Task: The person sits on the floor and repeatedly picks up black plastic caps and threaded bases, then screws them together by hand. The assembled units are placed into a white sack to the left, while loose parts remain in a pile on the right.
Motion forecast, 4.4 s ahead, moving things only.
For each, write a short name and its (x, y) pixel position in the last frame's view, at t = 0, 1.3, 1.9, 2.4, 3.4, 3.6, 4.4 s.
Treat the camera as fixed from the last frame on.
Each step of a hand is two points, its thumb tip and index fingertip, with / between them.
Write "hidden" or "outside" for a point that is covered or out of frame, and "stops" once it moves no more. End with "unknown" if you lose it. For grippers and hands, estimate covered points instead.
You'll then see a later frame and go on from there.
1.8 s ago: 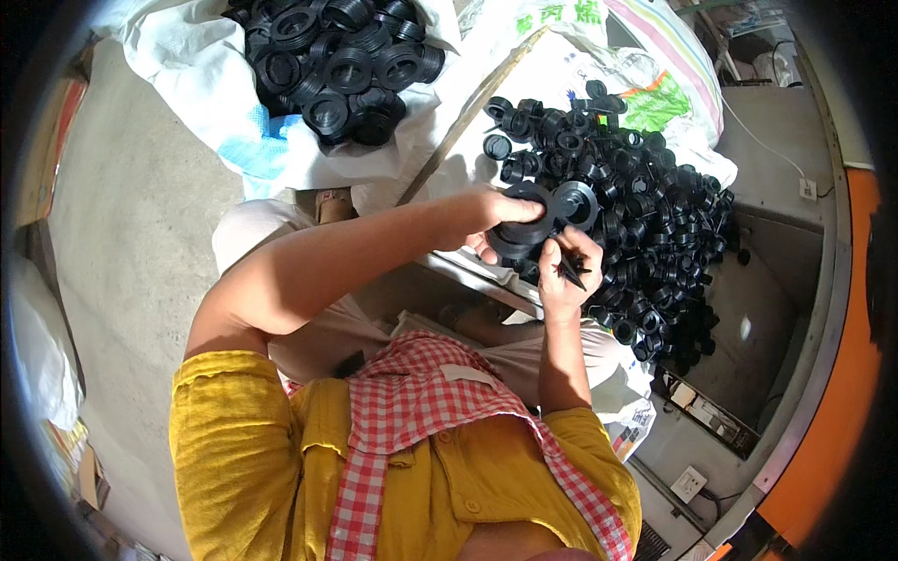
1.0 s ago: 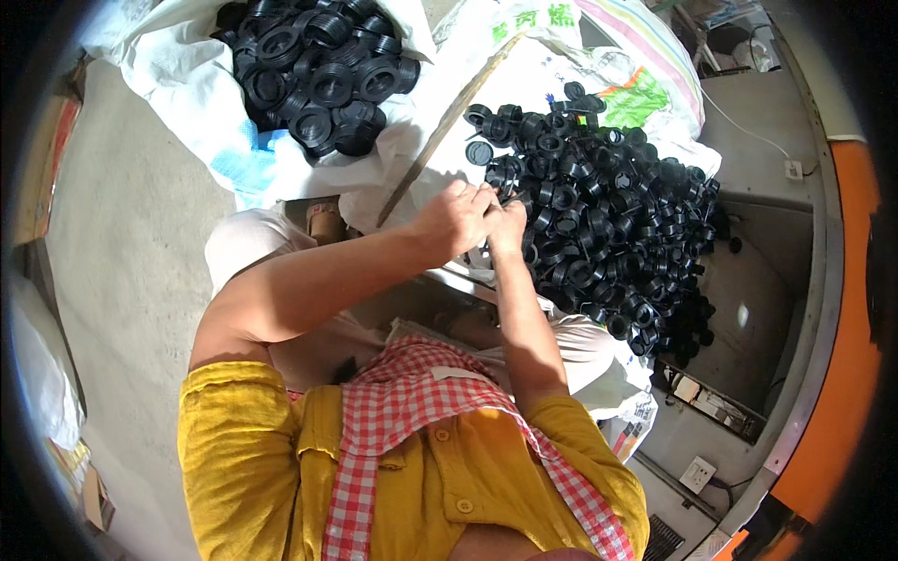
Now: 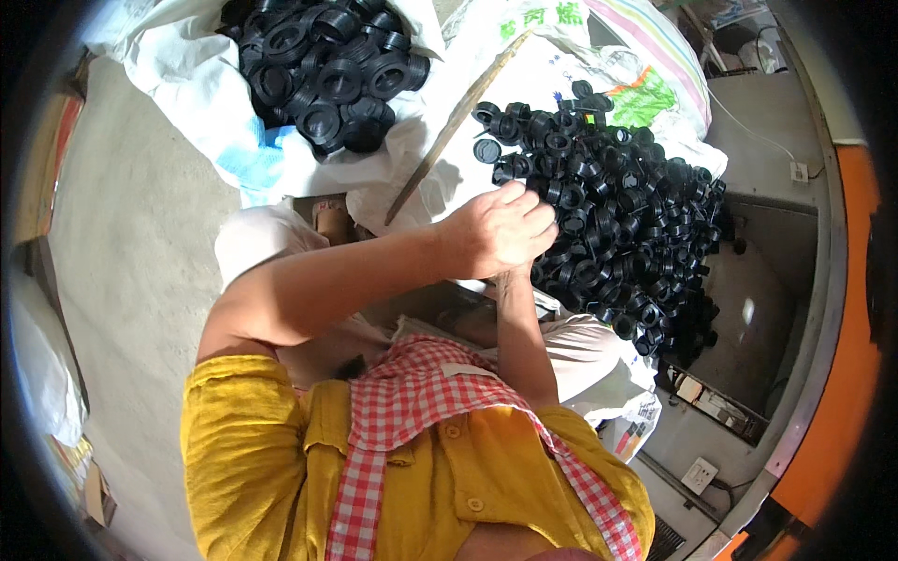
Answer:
black plastic cap set: hidden (502, 186) (507, 212) (498, 276) (440, 61) hidden hidden
left hand: (527, 252)/(544, 229) (497, 207)/(517, 176) (514, 220)/(528, 205) (489, 260)/(512, 254) (417, 80)/(422, 44) (401, 60)/outside (447, 124)/(438, 96)
right hand: (516, 223)/(507, 227) (618, 410)/(615, 416) (644, 409)/(662, 413) (491, 288)/(499, 292) (514, 173)/(525, 162) (422, 115)/(443, 110) (540, 159)/(540, 160)

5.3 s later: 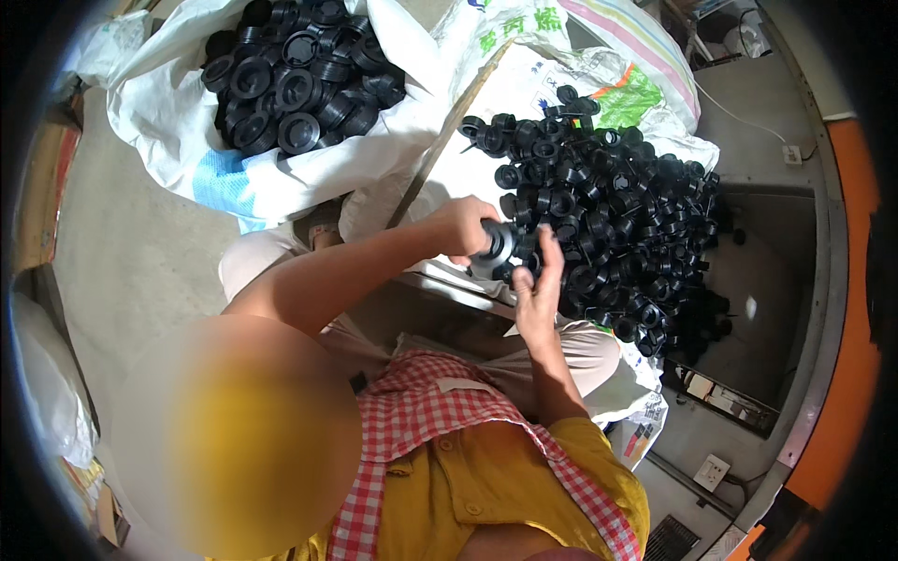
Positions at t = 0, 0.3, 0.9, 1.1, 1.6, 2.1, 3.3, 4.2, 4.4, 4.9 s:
black plastic cap set: (497, 247) (500, 261) (510, 241) (514, 232) (529, 263) hidden hidden hidden hidden hidden
black plastic cap set: hidden hidden hidden hidden hidden hidden (492, 227) (497, 310) (526, 359) (500, 264)
bunch of black plastic sprues: hidden (556, 266) (540, 350) (558, 314) (572, 260) (569, 228) hidden (532, 301) (539, 290) (558, 261)
left hand: (489, 242)/(503, 229) (492, 263)/(503, 253) (501, 271)/(515, 262) (508, 236)/(521, 217) (523, 259)/(539, 216) (512, 247)/(516, 239) (502, 231)/(509, 221) (491, 293)/(497, 286) (502, 313)/(512, 301) (506, 264)/(513, 243)
right hand: (532, 263)/(557, 237) (530, 278)/(575, 237) (556, 360)/(547, 380) (558, 316)/(548, 302) (552, 238)/(557, 216) (543, 214)/(550, 202) (539, 257)/(556, 230) (502, 314)/(504, 305) (534, 365)/(517, 365) (537, 234)/(535, 249)

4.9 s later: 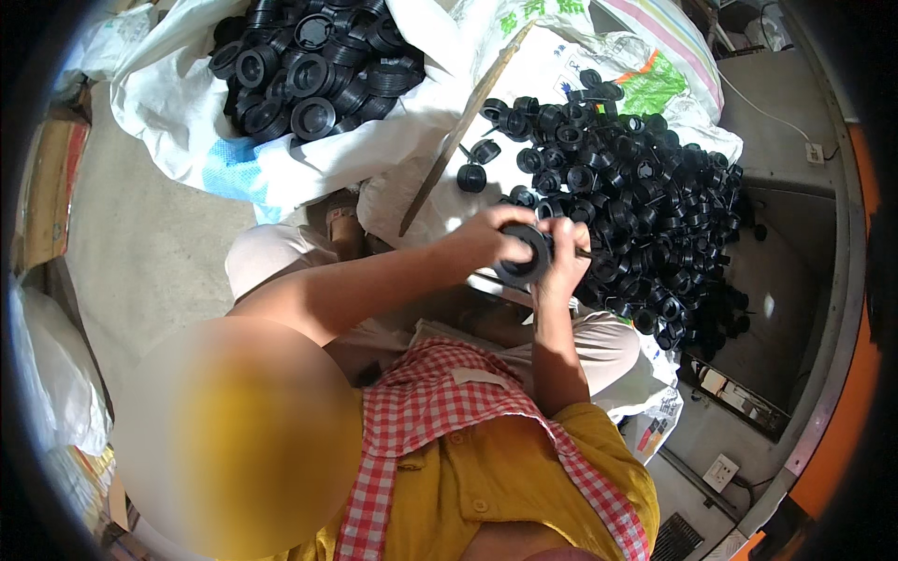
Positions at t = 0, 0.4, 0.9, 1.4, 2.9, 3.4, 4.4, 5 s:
black plastic cap set: hidden hidden hidden (517, 258) (497, 83) hidden hidden hidden
black plastic cap set: hidden hidden hidden hidden hidden (518, 198) (509, 275) (535, 272)
bunch of black plastic sprues: (581, 252) (520, 172) (534, 216) (551, 284) (582, 219) (552, 229) (547, 301) hidden
left hand: (529, 254)/(536, 232) (410, 78)/(435, 26) (497, 165)/(504, 125) (505, 274)/(509, 252) (487, 136)/(499, 108) (527, 204)/(517, 180) (512, 288)/(513, 272) (546, 249)/(557, 241)
right hand: (560, 224)/(557, 239) (513, 172)/(512, 159) (507, 197)/(502, 189) (525, 275)/(541, 265) (563, 209)/(566, 207) (536, 222)/(546, 218) (531, 292)/(543, 280) (576, 242)/(569, 255)

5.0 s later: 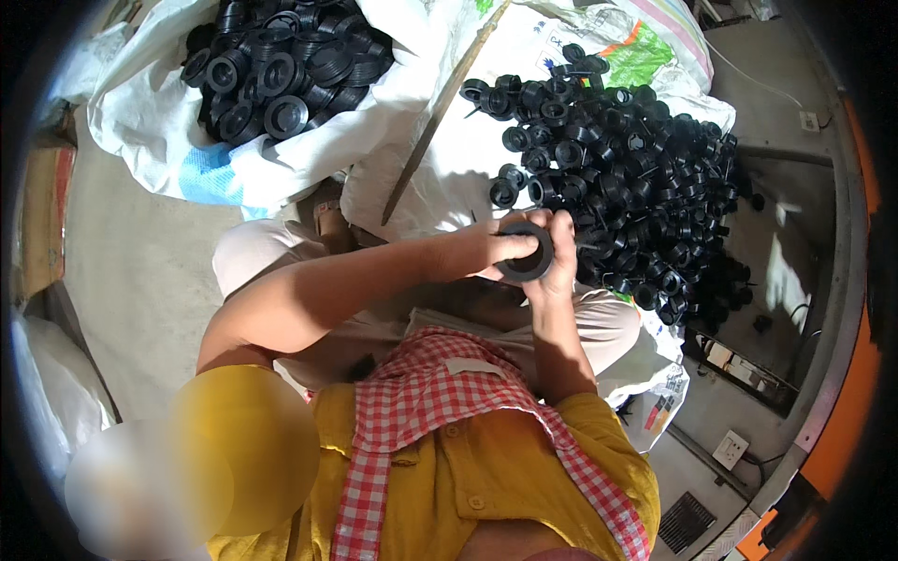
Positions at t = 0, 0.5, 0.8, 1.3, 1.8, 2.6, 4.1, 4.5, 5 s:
black plastic cap set: hidden (503, 188) (503, 188) (493, 224) (553, 378) (437, 33) hidden hidden hidden
bunch of black plastic sprues: hidden hidden hidden (539, 247) (547, 316) hidden hidden hidden hidden
heap of loose black plastic caps: (624, 182) (624, 182) (624, 182) (624, 182) (624, 182) (624, 182) (624, 182) (609, 170) (596, 162)
left hand: (532, 226)/(545, 217) (409, 75)/(412, 29) (478, 123)/(488, 71) (500, 220)/(502, 205) (499, 186)/(501, 170) (425, 83)/(437, 48) (454, 184)/(482, 134) (467, 198)/(486, 168) (479, 192)/(486, 167)
right hand: (565, 218)/(558, 231) (531, 209)/(529, 194) (505, 215)/(527, 202) (513, 229)/(524, 210) (548, 334)/(536, 322) (526, 189)/(534, 187) (665, 212)/(677, 207) (591, 72)/(615, 68) (564, 76)/(574, 63)

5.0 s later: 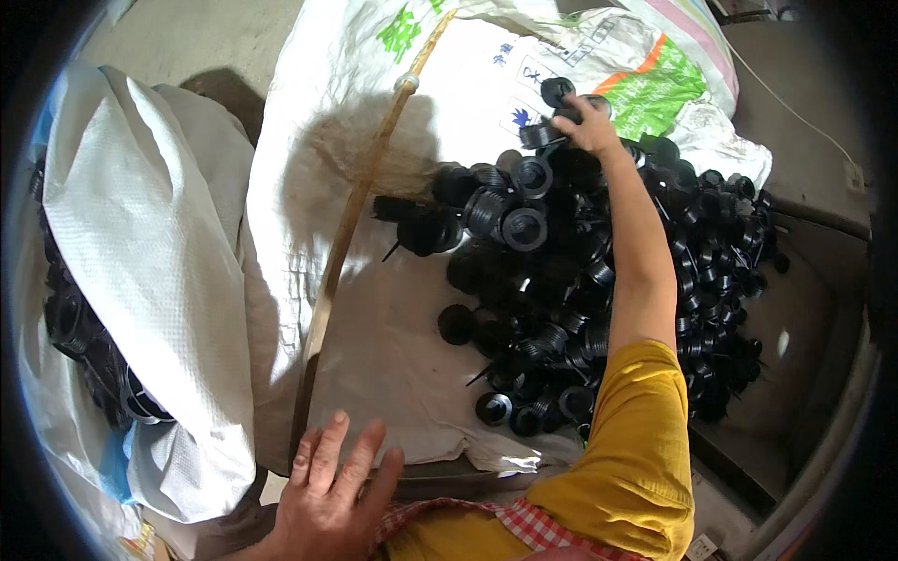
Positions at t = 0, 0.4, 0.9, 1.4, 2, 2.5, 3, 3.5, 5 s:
black plastic cap set: hidden hidden hidden hidden (412, 450) (418, 510) (436, 537) (405, 519) (461, 518)
heap of loose black plastic caps: (589, 280) (611, 313) (573, 299) (579, 329) (596, 335) stops
left hand: (382, 495)/(388, 457) (346, 470)/(359, 431) (347, 472)/(373, 438) (367, 455)/(384, 417) (409, 475)/(402, 414) (417, 522)/(455, 494) (424, 546)/(460, 557) (426, 540)/(446, 483) outside
right hand: (548, 126)/(562, 100) (456, 286)/(448, 243) (593, 223)/(608, 208) (507, 298)/(529, 245) (486, 420)/(521, 404) (473, 530)/(535, 490) (454, 516)/(468, 498) (431, 533)/(436, 533) (515, 462)/(522, 454)

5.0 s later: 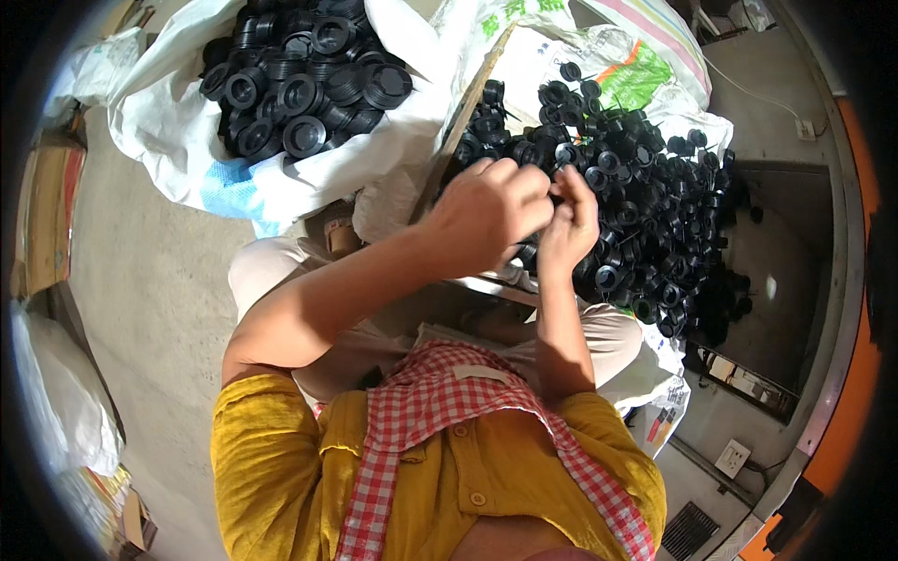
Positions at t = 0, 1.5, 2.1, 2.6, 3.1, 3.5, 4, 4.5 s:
black plastic cap set: hidden (512, 264) (530, 261) hidden hidden hidden hidden hidden
black plastic cap set: hidden hidden hidden hidden (543, 241) (495, 282) (568, 401) (522, 251)
bunch of black plastic sprues: hidden (549, 282) (594, 249) (600, 210) (589, 233) (540, 295) (553, 357) (584, 264)
left hand: (512, 233)/(528, 215) (504, 288)/(505, 271) (536, 258)/(543, 244) (427, 114)/(437, 60) (543, 237)/(526, 198) (493, 288)/(521, 263) (511, 270)/(517, 266) (521, 252)/(542, 230)
right hand: (573, 199)/(578, 173) (523, 276)/(531, 270) (574, 233)/(561, 241) (592, 213)/(597, 199) (577, 227)/(579, 222) (529, 292)/(531, 281) (553, 364)/(540, 371) (561, 237)/(560, 235)

